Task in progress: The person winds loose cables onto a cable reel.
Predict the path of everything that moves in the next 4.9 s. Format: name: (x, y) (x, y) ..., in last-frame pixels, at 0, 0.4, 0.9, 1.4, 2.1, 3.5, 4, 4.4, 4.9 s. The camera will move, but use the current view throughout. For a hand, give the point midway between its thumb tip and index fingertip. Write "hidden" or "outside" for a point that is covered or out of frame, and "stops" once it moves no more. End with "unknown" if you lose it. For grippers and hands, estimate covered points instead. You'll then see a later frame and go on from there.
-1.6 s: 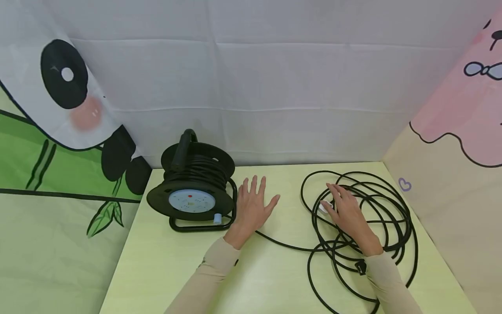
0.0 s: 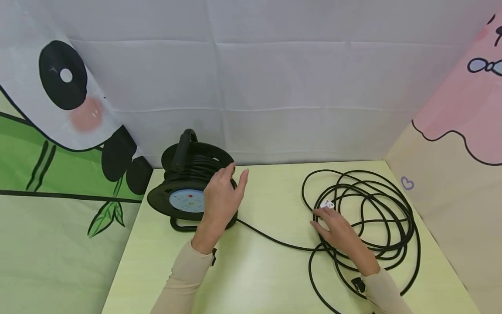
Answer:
black cable reel with blue socket face: (194, 184) (194, 184) (194, 184) (194, 184) (195, 185) (196, 188) (199, 193) (200, 199) (204, 203)
left hand: (235, 169) (224, 166) (204, 157) (186, 150) (178, 146) (183, 151) (186, 157) (188, 162) (189, 167)
right hand: (305, 218) (300, 226) (295, 235) (292, 244) (291, 248) (290, 241) (293, 242) stops

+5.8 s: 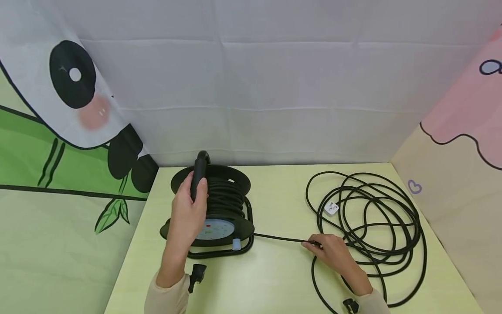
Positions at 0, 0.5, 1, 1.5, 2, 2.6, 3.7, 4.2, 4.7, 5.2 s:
left hand: (194, 175) (195, 184) (190, 197) (196, 213) (206, 224) (217, 234) (230, 244) (235, 242) (227, 244) (217, 246)
right hand: (298, 245) (297, 246) (297, 247) (298, 248) (298, 248) (298, 248) (298, 248) (299, 247) (308, 244) (311, 236)

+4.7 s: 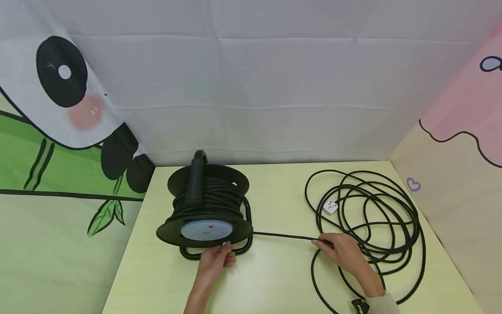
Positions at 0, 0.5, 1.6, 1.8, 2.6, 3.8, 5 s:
left hand: (225, 245) (215, 247) (206, 247) (207, 247) (188, 246) (173, 242) (164, 233)
right hand: (308, 243) (310, 236) (307, 228) (308, 228) (321, 231) (314, 228) (327, 224)

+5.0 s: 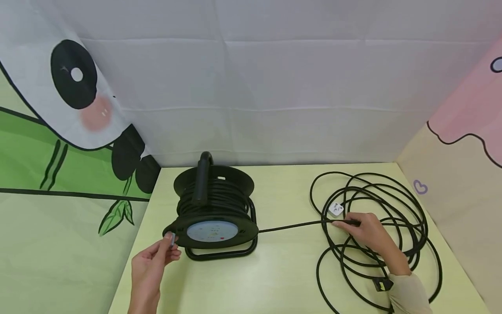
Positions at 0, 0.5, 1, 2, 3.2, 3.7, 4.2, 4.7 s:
black cable with white plug: (376, 229) (374, 228) (374, 228) (374, 228) (374, 216) (375, 216) (374, 225) (374, 225)
left hand: (169, 233) (171, 230) (183, 225) (209, 225) (235, 221) (243, 222) (249, 230) (253, 237)
right hand: (333, 226) (336, 220) (334, 222) (320, 227) (317, 209) (316, 210) (317, 213) (325, 210)

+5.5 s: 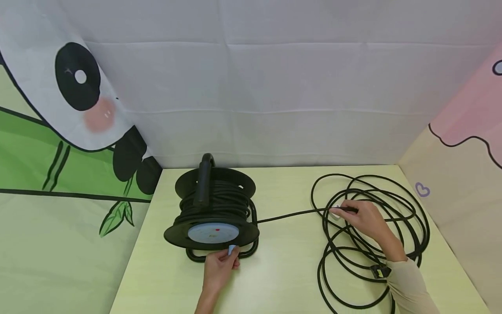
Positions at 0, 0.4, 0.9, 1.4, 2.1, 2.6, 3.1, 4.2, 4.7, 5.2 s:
black cable with white plug: (375, 231) (374, 225) (374, 225) (373, 225) (373, 225) (373, 223) stops
left hand: (232, 249) (224, 248) (207, 249) (192, 247) (175, 240) (173, 235) (178, 228) (199, 224) (210, 223) (223, 225)
right hand: (329, 214) (330, 209) (341, 208) (341, 210) (346, 212) (345, 212) (341, 211) (322, 212) (317, 212) (312, 214)

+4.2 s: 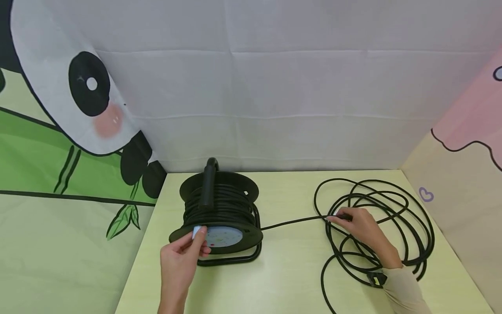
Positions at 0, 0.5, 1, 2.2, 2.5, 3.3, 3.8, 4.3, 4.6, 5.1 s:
left hand: (201, 229) (211, 229) (223, 231) (246, 238) (252, 242) (245, 249) (230, 253) (227, 253) (226, 253) (220, 254)
right hand: (324, 220) (319, 220) (315, 222) (317, 223) (323, 221) (332, 212) (340, 213) (350, 208) (356, 207) (368, 216)

